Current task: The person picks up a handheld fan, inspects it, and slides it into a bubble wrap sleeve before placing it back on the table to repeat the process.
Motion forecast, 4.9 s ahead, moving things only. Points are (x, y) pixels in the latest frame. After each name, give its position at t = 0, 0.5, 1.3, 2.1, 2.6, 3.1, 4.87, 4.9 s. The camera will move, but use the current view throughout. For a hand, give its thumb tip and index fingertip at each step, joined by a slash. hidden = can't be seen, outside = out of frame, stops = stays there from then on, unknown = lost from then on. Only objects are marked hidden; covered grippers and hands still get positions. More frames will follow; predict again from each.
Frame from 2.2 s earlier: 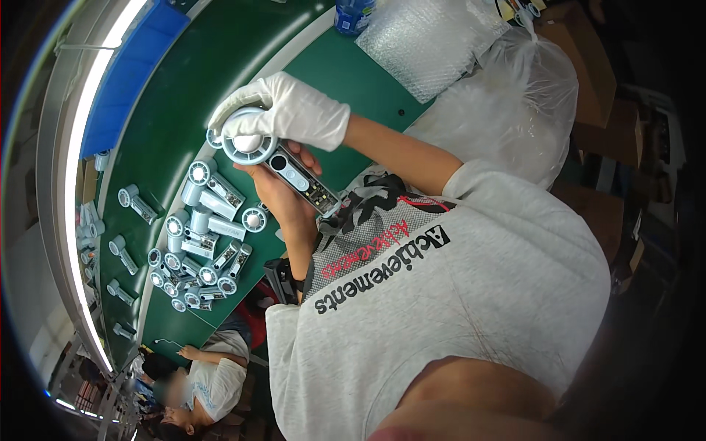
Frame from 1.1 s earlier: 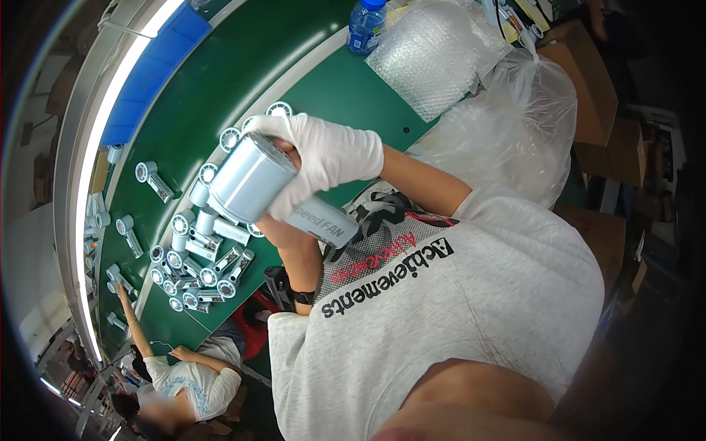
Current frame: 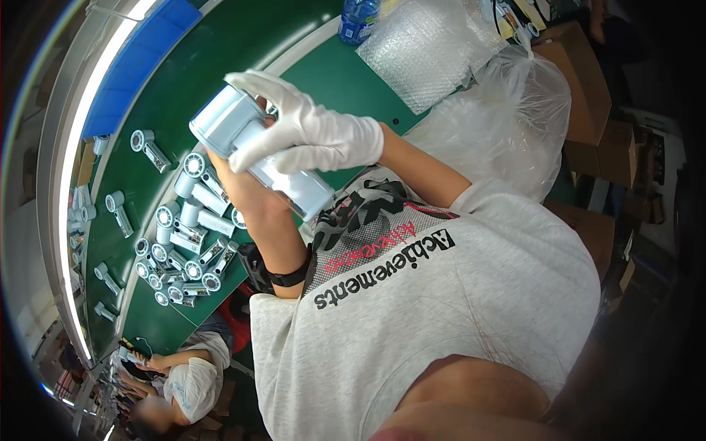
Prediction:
light blue handheld fan: (260, 152) (265, 114) (390, 74) (345, 105) (258, 14) (287, 7) stops
light blue handheld fan: (149, 149) (149, 149) (149, 149) (149, 149) (149, 149) (208, 53) (261, 151) (264, 158)
bubble wrap sleeve: hidden hidden (359, 49) (309, 87) (248, 7) (288, 6) stops
left hand: (199, 152)/(234, 114) (204, 108)/(226, 82) (378, 99)/(369, 92) (343, 111)/(342, 107) (288, 88)/(288, 84) (228, 165)/(237, 142) (301, 156)/(241, 139) (298, 155)/(237, 140)
right hand: (276, 180)/(250, 164) (298, 153)/(289, 109) (396, 66)/(365, 75) (363, 132)/(353, 114) (263, 18)/(263, 24) (221, 91)/(225, 78) (252, 158)/(231, 117) (248, 157)/(230, 113)

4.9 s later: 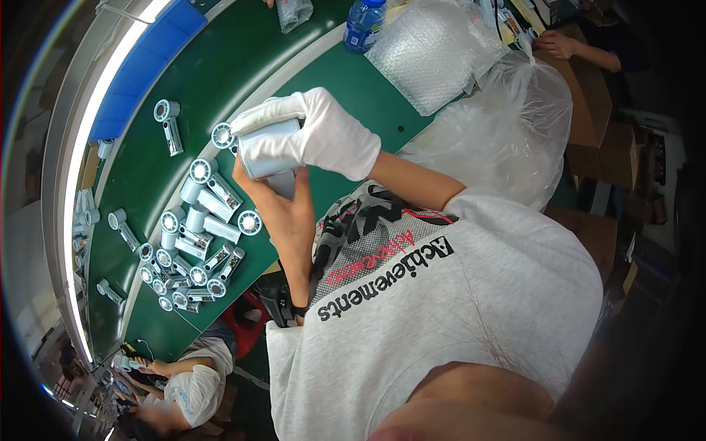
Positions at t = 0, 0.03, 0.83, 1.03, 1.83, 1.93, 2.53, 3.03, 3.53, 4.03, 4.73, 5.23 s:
light blue handheld fan: (271, 154) (274, 162) (273, 178) (245, 172) (340, 75) (335, 77) (421, 105) (389, 116) (302, 56) (273, 14) outside outside
light blue handheld fan: (169, 123) (169, 123) (169, 123) (169, 123) (169, 123) (169, 123) (169, 123) (169, 123) (169, 123) (272, 1) (300, 143) (300, 138)
bubble wrap sleeve: hidden hidden hidden hidden hidden hidden (371, 65) (343, 81) (302, 29) outside stops
left hand: (309, 161)/(248, 144) (306, 160)/(244, 145) (219, 165)/(245, 135) (201, 161)/(233, 121) (389, 79)/(392, 67) (407, 103)/(406, 84) (363, 123)/(360, 122) (356, 106)/(357, 107) (326, 116)/(324, 113) (310, 161)/(307, 155) (262, 151)/(304, 131) (295, 149)/(294, 136)
right hand: (261, 162)/(239, 121) (257, 161)/(238, 117) (290, 193)/(263, 184) (305, 219)/(273, 213) (333, 87)/(305, 96) (337, 76)/(307, 89) (424, 128)/(410, 123) (383, 144)/(395, 120) (304, 59)/(295, 52) (273, 40)/(283, 5) (271, 101)/(260, 83) (277, 108)/(254, 93)

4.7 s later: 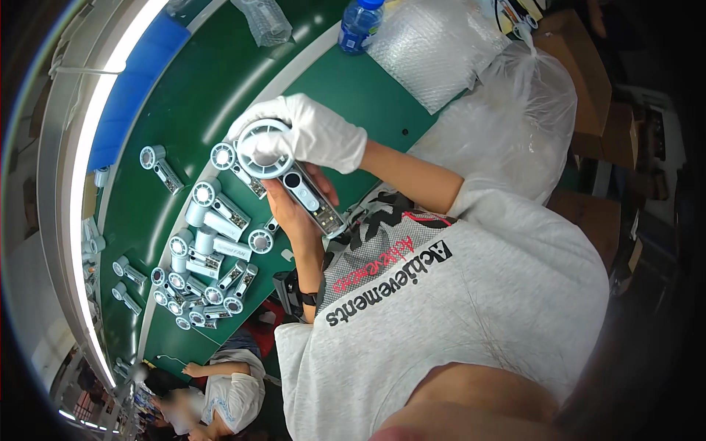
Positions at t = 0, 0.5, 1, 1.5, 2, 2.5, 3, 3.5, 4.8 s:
light blue handheld fan: (291, 176) (291, 172) (268, 213) (268, 205) (267, 151) (328, 100) (418, 103) (359, 115) outside
light blue handheld fan: (160, 168) (160, 168) (160, 168) (160, 168) (160, 168) (160, 168) (160, 168) (160, 168) (294, 199)
bubble wrap sleeve: hidden hidden hidden hidden hidden hidden (336, 84) (306, 98) outside
left hand: (257, 181)/(295, 155) (288, 179)/(286, 163) (259, 247)/(238, 196) (228, 192)/(247, 164) (212, 158)/(232, 119) (398, 96)/(395, 82) (353, 113)/(348, 113) (344, 122)/(344, 120) (263, 191)/(309, 176)
right hand: (259, 134)/(245, 116) (265, 150)/(240, 135) (267, 222)/(225, 199) (300, 220)/(263, 212) (310, 186)/(293, 155) (334, 89)/(304, 103) (414, 134)/(402, 117) (359, 139)/(354, 131) (269, 177)/(259, 152)

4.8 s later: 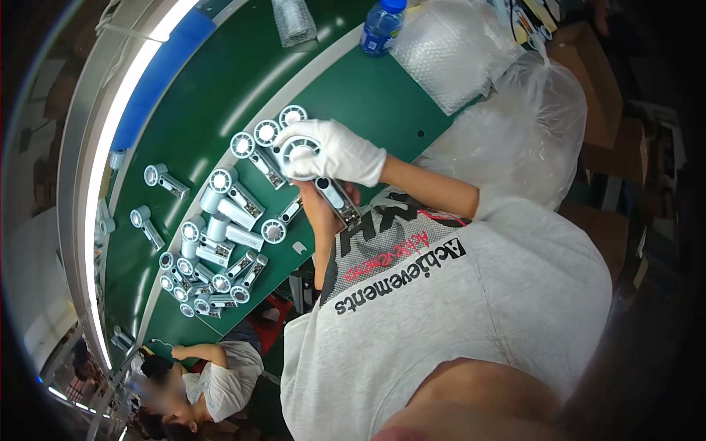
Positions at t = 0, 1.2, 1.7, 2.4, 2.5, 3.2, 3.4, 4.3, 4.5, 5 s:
light blue handheld fan: (320, 181) (300, 192) (304, 182) (312, 128) (356, 127) (482, 91) (435, 114) (293, 21) stops
light blue handheld fan: (165, 181) (165, 181) (165, 181) (165, 181) (165, 181) (165, 181) (165, 181) (165, 181) (237, 58) (271, 168)
bubble wrap sleeve: hidden hidden hidden hidden hidden (410, 64) (371, 86) (286, 8) (291, 15) (291, 15)
left hand: (286, 179)/(330, 169) (313, 209)/(262, 175) (248, 164)/(282, 134) (253, 123)/(295, 82) (303, 95)/(336, 80) (369, 109)/(366, 105) (360, 124)/(356, 124) (331, 145)/(332, 144) (317, 183)/(319, 181) (249, 181)/(265, 153)
right hand: (294, 164)/(286, 141) (300, 191)/(274, 160) (297, 184)/(282, 177) (323, 175)/(313, 150) (329, 149)/(321, 141) (453, 123)/(442, 103) (416, 147)/(403, 124) (278, 62)/(273, 52) (256, 75)/(256, 62) (259, 153)/(253, 129)

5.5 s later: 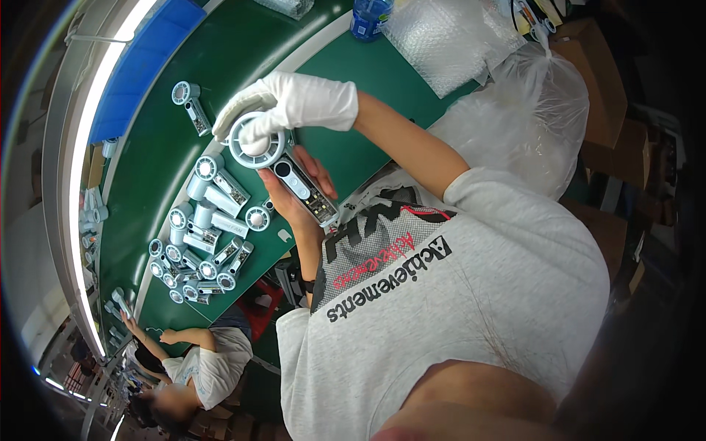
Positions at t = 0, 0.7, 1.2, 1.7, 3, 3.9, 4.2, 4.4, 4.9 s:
light blue handheld fan: (280, 165) (266, 156) (268, 200) (276, 184) (288, 136) (551, 58) (613, 91) (634, 125) (614, 138)
light blue handheld fan: (191, 106) (191, 106) (191, 106) (191, 106) (191, 106) (321, 39) (329, 74) stops
left hand: (252, 174)/(311, 171) (296, 161)/(243, 150) (235, 229)/(242, 159) (226, 170)/(255, 139) (240, 122)/(265, 78) (324, 62)/(315, 22) (390, 61)/(383, 29) (493, 36)/(497, 19) (534, 28)/(535, 27)
right hand: (242, 140)/(223, 135) (252, 170)/(232, 141) (278, 221)/(222, 181) (269, 196)/(249, 192) (322, 197)/(304, 130) (527, 131)/(531, 60) (581, 145)/(583, 79) (600, 146)/(596, 106) (598, 147)/(597, 136)

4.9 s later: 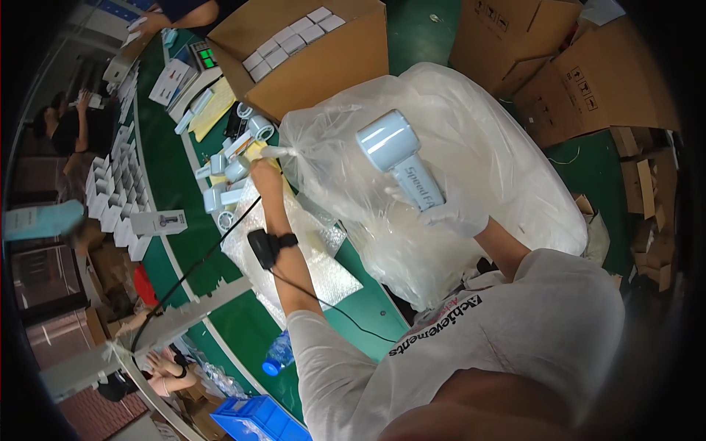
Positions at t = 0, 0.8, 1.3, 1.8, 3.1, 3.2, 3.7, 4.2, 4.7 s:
light blue handheld fan: (400, 159) (359, 169) (341, 286) (387, 311) (394, 332) (394, 335) (392, 329) (384, 330) (431, 412)
bubble wrap sleeve: hidden hidden hidden (320, 310) (369, 358) (367, 358) (360, 340) (367, 358) (437, 415)
left hand: (269, 166)/(268, 162) (262, 161)/(255, 162) (314, 323)/(313, 320) (363, 306)/(350, 310) (383, 346)/(383, 347) (387, 351)/(386, 351) (371, 329)/(373, 328) (373, 342)/(372, 342) (442, 411)/(441, 411)
right hand: (422, 224)/(402, 164) (391, 220)/(366, 181) (384, 324)/(342, 284) (407, 332)/(386, 309) (415, 325)/(399, 324) (407, 331)/(395, 327) (406, 333)/(397, 326) (402, 327)/(383, 323) (440, 404)/(424, 401)

